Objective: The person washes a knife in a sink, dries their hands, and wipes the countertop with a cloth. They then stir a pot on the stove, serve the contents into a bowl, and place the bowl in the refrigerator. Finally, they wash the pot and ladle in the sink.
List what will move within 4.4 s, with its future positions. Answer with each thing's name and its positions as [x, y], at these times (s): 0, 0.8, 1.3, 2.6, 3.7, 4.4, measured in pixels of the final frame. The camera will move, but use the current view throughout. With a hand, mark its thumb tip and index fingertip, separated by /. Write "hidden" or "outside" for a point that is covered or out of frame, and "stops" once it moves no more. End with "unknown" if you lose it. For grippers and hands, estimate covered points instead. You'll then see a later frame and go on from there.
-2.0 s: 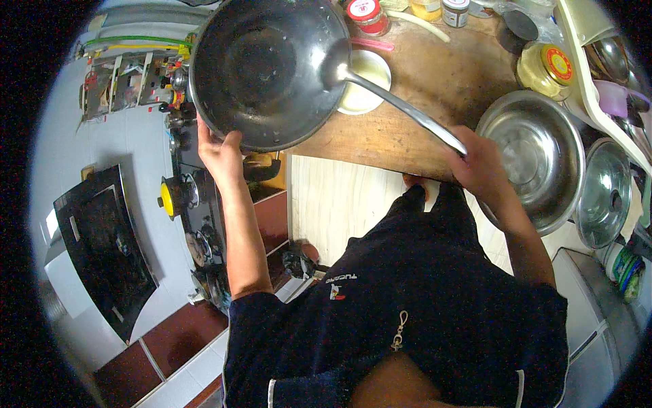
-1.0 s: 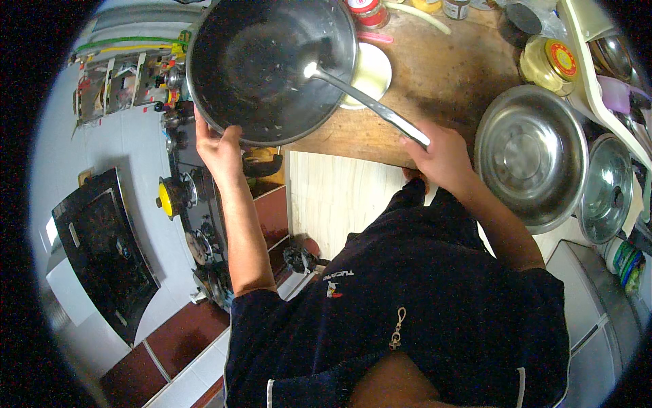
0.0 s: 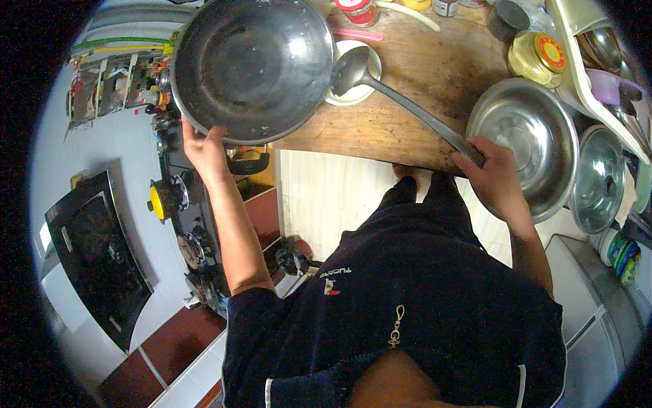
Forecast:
dark metal wok with two black handles: [253, 65] [250, 118] [250, 150] [351, 124] [603, 348] hidden
long steel ladle: [401, 104] [289, 148] [284, 170] [354, 144] hidden hidden
white bowl of pale yellow liquid: [352, 73] [352, 73] [349, 72] [546, 269] [588, 336] [617, 315]
silver refrigerator door: [591, 337] [591, 337] [591, 337] [591, 337] [591, 337] [584, 396]
left hand: [220, 126]/[197, 103] [250, 178]/[249, 174] [264, 203]/[265, 200] [301, 157]/[298, 151] [592, 331]/[594, 319] [620, 305]/[620, 294]
right hand: [460, 155]/[466, 144] [322, 197]/[324, 197] [385, 70]/[385, 77] [544, 291]/[538, 280] [577, 358]/[574, 343] [579, 330]/[584, 316]

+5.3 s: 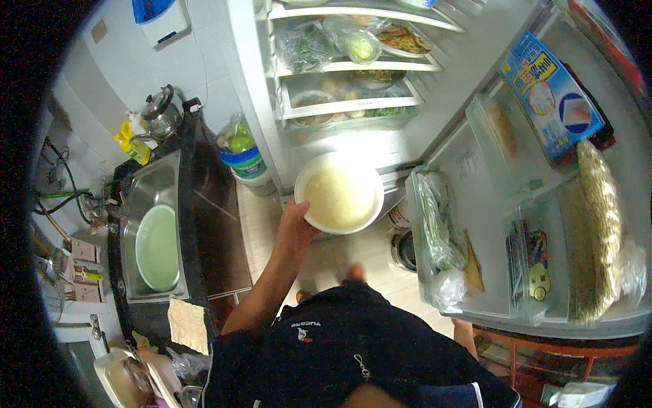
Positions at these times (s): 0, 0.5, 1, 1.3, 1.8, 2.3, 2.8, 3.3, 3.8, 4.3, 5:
white bowl of pale yellow liquid: [339, 193] [325, 107] [315, 88] [311, 92] [314, 90] [324, 87] hidden hidden hidden hidden hidden
silver refrigerator door: [535, 194] [528, 185] [521, 180] [521, 172] [524, 170] [532, 178] [494, 200] [407, 104] [290, 164] hidden hidden
left hand: [304, 203]/[313, 192] [306, 121]/[306, 120] [294, 87]/[294, 91] [292, 89]/[291, 93] [294, 86]/[294, 89] [320, 212]/[321, 222] [232, 314]/[249, 315] [266, 342]/[273, 344] [290, 355]/[296, 352] outside outside
right hand: [479, 299]/[468, 293] [486, 267]/[477, 262] [476, 234]/[467, 231] [476, 236]/[468, 233] [481, 237]/[473, 233] [471, 245]/[464, 241] [404, 261]/[395, 261] [347, 201]/[342, 205] [280, 219]/[279, 224] [280, 358]/[285, 358] [332, 396]/[337, 377]

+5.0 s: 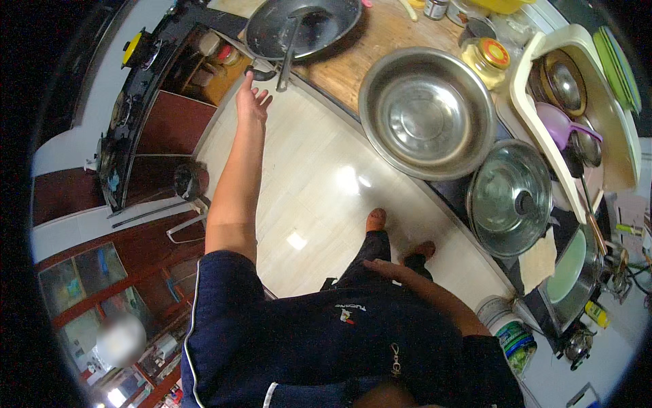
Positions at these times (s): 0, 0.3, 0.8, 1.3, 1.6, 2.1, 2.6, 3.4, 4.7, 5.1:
dark metal wok with two black handles: [303, 22] [305, 22] [306, 19] [274, 68] [394, 164] [553, 326] [556, 330] [568, 276] stops
long steel ladle: [290, 49] [290, 49] [298, 38] [261, 118] [383, 262] [549, 355] [549, 322] [579, 295] [577, 305] [594, 315]
left hand: [250, 72]/[250, 81] [259, 59]/[263, 67] [269, 69]/[273, 63] [224, 163]/[222, 156] [263, 254]/[256, 246] [508, 327]/[516, 316] [551, 312]/[550, 304] [531, 280]/[527, 271] [537, 309]/[526, 314] [561, 318]/[558, 318]
right hand: [363, 262]/[369, 271] [350, 255]/[349, 271] [348, 243]/[340, 264] [408, 243]/[393, 254] [440, 276]/[430, 276] [569, 356]/[572, 343] [564, 358]/[562, 352] [589, 266]/[585, 262] [564, 311]/[557, 312] [563, 318]/[560, 313]

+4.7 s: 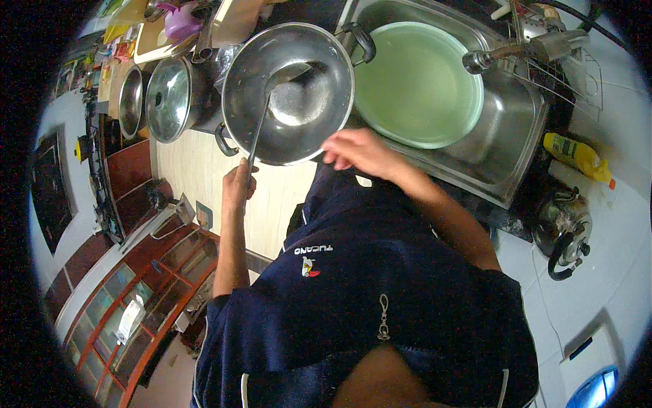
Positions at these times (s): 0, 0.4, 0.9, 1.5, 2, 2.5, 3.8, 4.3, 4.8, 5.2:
dark metal wok with two black handles: [288, 94] [288, 94] [288, 94] [288, 94] [292, 91] [299, 78] [372, 85] [386, 55] [400, 68] [409, 72]
long steel ladle: [262, 120] [319, 108] [427, 98] [480, 120] [453, 130] [470, 127] [472, 127] [466, 126] [465, 122] [453, 106]
left hand: [244, 160]/[255, 172] [308, 158]/[326, 159] [350, 168]/[357, 165] [281, 170]/[288, 158] [273, 157]/[276, 151] [253, 130]/[256, 124] [331, 73]/[329, 77] [365, 25]/[364, 10] [368, 39]/[360, 28] [367, 89]/[363, 79]
right hand: [331, 142]/[326, 150] [311, 156]/[314, 148] [438, 143]/[447, 147] [488, 153]/[497, 150] [456, 151]/[455, 152] [477, 160]/[475, 155] [466, 159]/[474, 151] [461, 160]/[469, 150] [464, 157]/[471, 150] [451, 139]/[457, 132]

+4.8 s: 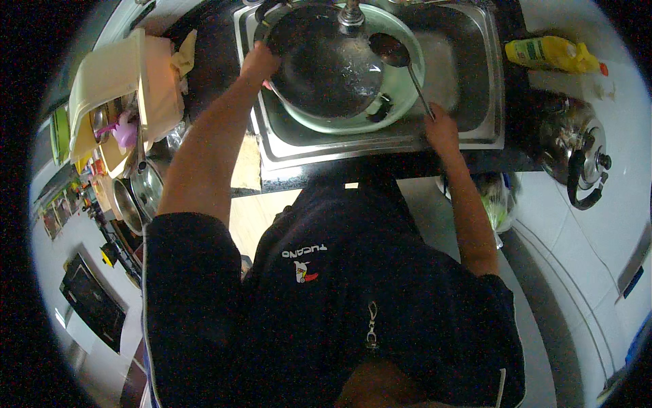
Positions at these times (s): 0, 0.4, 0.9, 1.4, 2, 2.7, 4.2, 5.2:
dark metal wok with two black handles: [324, 61] [334, 61] [348, 76] [364, 68] [340, 70] stops
long steel ladle: [413, 78] [392, 69] [384, 97] [388, 91] [322, 83] [345, 94] [331, 114] [329, 111]
steel wool scrubber: hidden hidden hidden hidden hidden [399, 66] [340, 76] [331, 77]
left hand: [275, 57]/[265, 51] [303, 100]/[296, 93] [305, 110]/[305, 104] [313, 93]/[310, 89] [334, 120]/[325, 100] [350, 92]/[356, 95] [339, 112]/[342, 119] [337, 106]/[336, 115]
right hand: [427, 114]/[432, 103] [405, 103]/[409, 92] [392, 118]/[393, 113] [407, 122]/[413, 112] [460, 38]/[467, 31] [399, 69]/[404, 53] [339, 83]/[337, 72] [334, 78]/[330, 68]

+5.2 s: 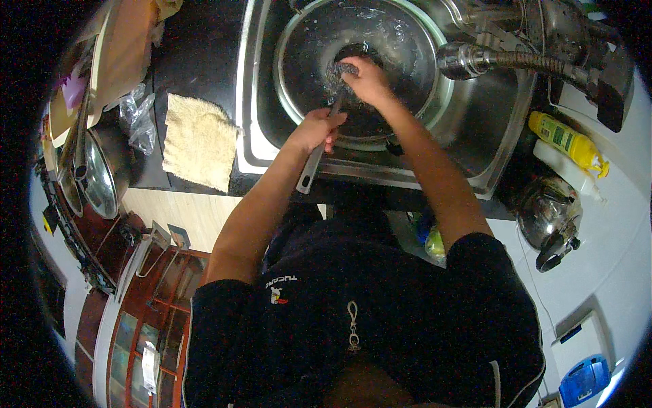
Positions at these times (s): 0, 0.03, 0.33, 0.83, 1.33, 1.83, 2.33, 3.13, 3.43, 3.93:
dark metal wok with two black handles: [358, 69] [358, 69] [358, 69] [358, 69] [358, 69] [358, 69] [358, 69] [376, 62] [376, 70] [392, 80]
long steel ladle: [332, 115] [332, 115] [328, 114] [331, 112] [318, 114] [324, 126] [307, 109] [313, 105] [314, 115] [321, 122]
steel wool scrubber: [343, 72] [345, 77] [357, 71] [342, 68] [313, 110] [342, 68] [364, 69] [370, 80] [364, 54] [381, 75]
left hand: [345, 113]/[339, 122] [342, 111]/[338, 121] [304, 93]/[338, 108] [301, 100]/[335, 105] [319, 135]/[323, 110] [323, 131]/[329, 121] [308, 111]/[314, 111] [314, 121]/[308, 91] [317, 130]/[318, 101] [325, 132]/[325, 112]
right hand: [347, 76]/[346, 61] [345, 80]/[342, 66] [351, 74]/[353, 62] [335, 79]/[335, 68] [320, 102]/[321, 87] [336, 77]/[336, 64] [363, 66]/[371, 56] [373, 83]/[367, 67] [372, 60]/[356, 48] [388, 75]/[380, 63]

